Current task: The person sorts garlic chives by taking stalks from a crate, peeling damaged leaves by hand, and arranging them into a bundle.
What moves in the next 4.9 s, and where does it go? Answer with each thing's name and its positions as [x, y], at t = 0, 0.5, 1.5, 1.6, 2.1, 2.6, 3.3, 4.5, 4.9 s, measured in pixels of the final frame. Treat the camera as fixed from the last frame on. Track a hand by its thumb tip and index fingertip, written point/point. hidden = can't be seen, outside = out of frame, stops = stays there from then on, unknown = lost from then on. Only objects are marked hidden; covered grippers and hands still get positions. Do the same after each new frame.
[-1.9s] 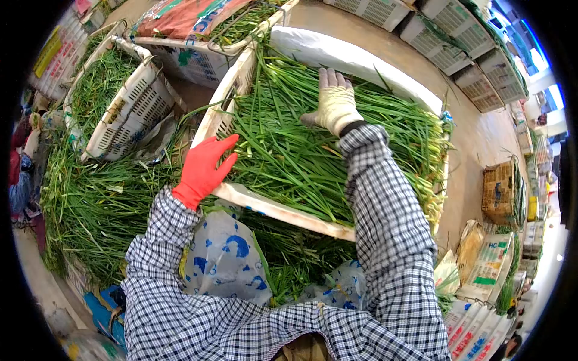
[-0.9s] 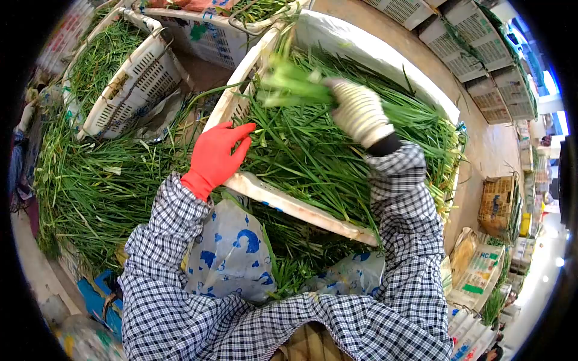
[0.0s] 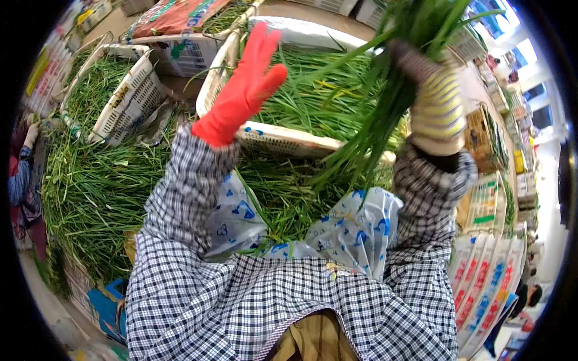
small bunch of garlic chives: [397, 86] [298, 190] [283, 184] [288, 188] [285, 189] [280, 186] [288, 187] [289, 197] [285, 194]
left hand: [283, 75]/[263, 30] [312, 190]/[306, 179] [299, 196]/[313, 185] [303, 199]/[317, 189] [294, 202]/[310, 184] [299, 196]/[311, 182] [300, 191]/[305, 186] [295, 195]/[295, 178] [294, 190]/[289, 172]
right hand: [394, 45]/[392, 31] [305, 183]/[300, 178] [363, 172]/[370, 159] [354, 171]/[375, 154] [355, 172]/[345, 160] [380, 169]/[396, 148] [364, 162]/[357, 159] [339, 161]/[334, 161] [418, 157]/[407, 154]

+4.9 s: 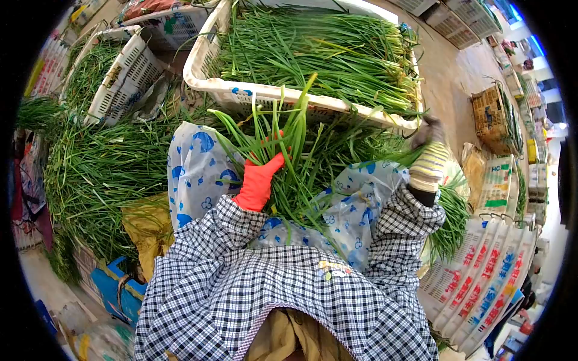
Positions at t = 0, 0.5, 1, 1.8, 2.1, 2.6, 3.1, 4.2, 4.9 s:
small bunch of garlic chives: [284, 162] [299, 171] [296, 169] [312, 169] [309, 171] [430, 153] [447, 210] hidden hidden
left hand: [285, 154]/[280, 134] [301, 169]/[300, 148] [296, 163]/[296, 144] [306, 170]/[312, 151] [309, 178]/[314, 159] [305, 200]/[298, 187] [310, 167]/[314, 136] [277, 66]/[294, 57] [334, 77]/[341, 70]
right hand: [430, 120]/[418, 117] [359, 120]/[352, 121] [325, 123]/[327, 119] [306, 113]/[305, 113] [289, 133]/[287, 124] [513, 151]/[505, 139] [539, 218]/[541, 217] [446, 158]/[457, 135] [367, 70]/[363, 47]

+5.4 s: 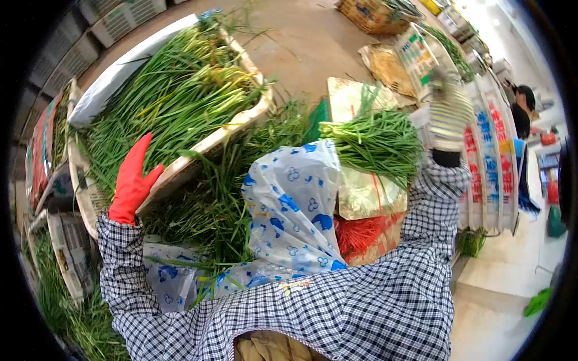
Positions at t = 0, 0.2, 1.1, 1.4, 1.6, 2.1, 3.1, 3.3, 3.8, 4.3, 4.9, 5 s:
thick bunch of garlic chives: hidden hidden hidden hidden hidden hidden hidden hidden hidden [190, 121] [211, 119] [212, 118]
left hand: [157, 167]/[149, 134] [169, 152]/[159, 119] [356, 132]/[367, 130] [357, 119]/[358, 120] [356, 111]/[356, 113] [355, 145]/[349, 110] [345, 140]/[347, 114] [304, 109]/[300, 89] [242, 236]/[237, 230] [202, 118]/[176, 78] [210, 135]/[207, 100] [212, 136]/[207, 102]
right hand: [436, 83]/[436, 65] [376, 119]/[378, 115] [378, 147]/[379, 139] [400, 132]/[404, 129] [370, 154]/[378, 152] [398, 162]/[403, 160] [389, 108]/[390, 101] [348, 126]/[348, 114] [297, 115]/[295, 82] [238, 120]/[232, 99] [251, 90]/[260, 66] [250, 91]/[260, 68]

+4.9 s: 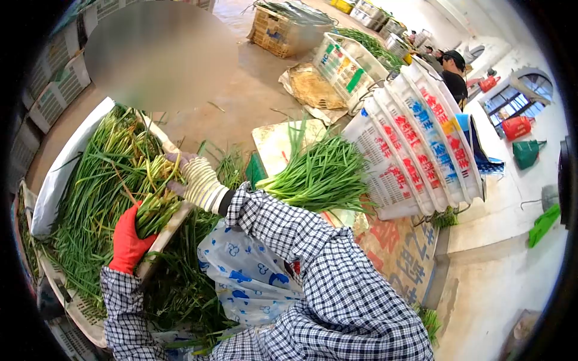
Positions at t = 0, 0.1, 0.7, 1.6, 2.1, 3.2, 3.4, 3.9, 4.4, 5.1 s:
thick bunch of garlic chives: [149, 219] [149, 217] [147, 224] [142, 237] [90, 263] [217, 326] [219, 316] [198, 326] [168, 301] [175, 353]
left hand: [154, 236]/[138, 204] [155, 237]/[139, 205] [152, 247]/[156, 215] [144, 267]/[147, 233] [111, 293]/[91, 256] [194, 327]/[191, 314] [189, 320]/[183, 303] [200, 335]/[176, 320] [200, 325]/[190, 314] outside
right hand: [172, 185]/[173, 156] [172, 186]/[173, 157] [177, 178]/[176, 158] [176, 248]/[161, 216] [104, 286]/[74, 237] [199, 328]/[198, 309] [197, 301]/[193, 277] [195, 330]/[178, 294] [181, 309]/[175, 306] [107, 229]/[102, 228]

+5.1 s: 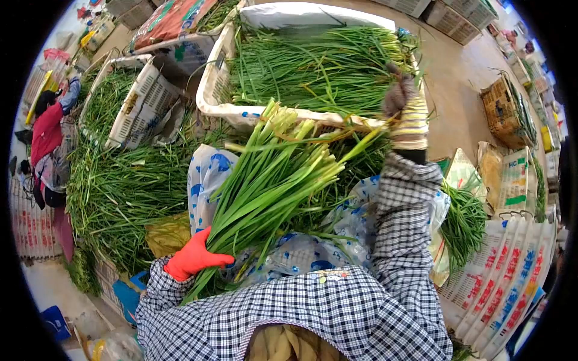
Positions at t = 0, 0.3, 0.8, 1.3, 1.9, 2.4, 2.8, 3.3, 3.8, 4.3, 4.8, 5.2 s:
thick bunch of garlic chives: [262, 190] [261, 192] [262, 203] [251, 232] [249, 239] [258, 238] [264, 241] [269, 240] [271, 238] [271, 238] [270, 233] [267, 215]
left hand: [233, 260]/[231, 231] [231, 262]/[231, 233] [215, 259]/[216, 225] [198, 247]/[223, 217] [204, 240]/[220, 230] [207, 240]/[220, 229] [208, 240]/[217, 229] [210, 238]/[217, 226] [210, 238]/[217, 225] [210, 237]/[217, 225] [212, 237]/[216, 220] [214, 248]/[213, 218]
right hand: [405, 74]/[384, 69] [305, 177]/[296, 149] [341, 147]/[338, 145] [277, 233]/[274, 215] [251, 210]/[251, 201] [375, 115]/[366, 118] [288, 200]/[284, 192] [314, 218]/[299, 204] [379, 122]/[376, 124] [315, 216]/[305, 207] [335, 221]/[316, 183] [372, 147]/[362, 139]

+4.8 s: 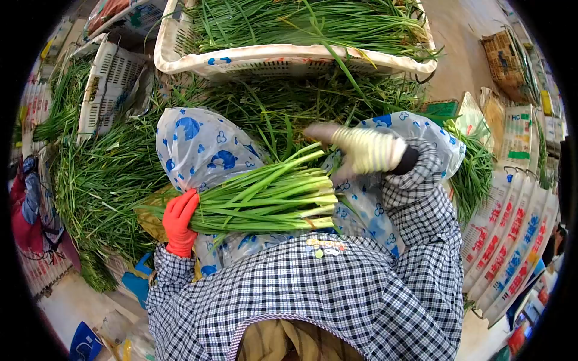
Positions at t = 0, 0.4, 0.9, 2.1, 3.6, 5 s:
thick bunch of garlic chives: [260, 197] [253, 177] [260, 173] [231, 175] [199, 159] [202, 165]
left hand: [196, 212]/[196, 194] [199, 228]/[192, 193] [213, 244]/[206, 208] [213, 273]/[227, 244] [193, 260]/[209, 247] [207, 254]/[234, 224]
right hand: [334, 178]/[307, 133] [381, 86]/[365, 74] [305, 126]/[296, 102] [401, 30]/[394, 25] [283, 109]/[262, 97] [218, 101]/[214, 101]

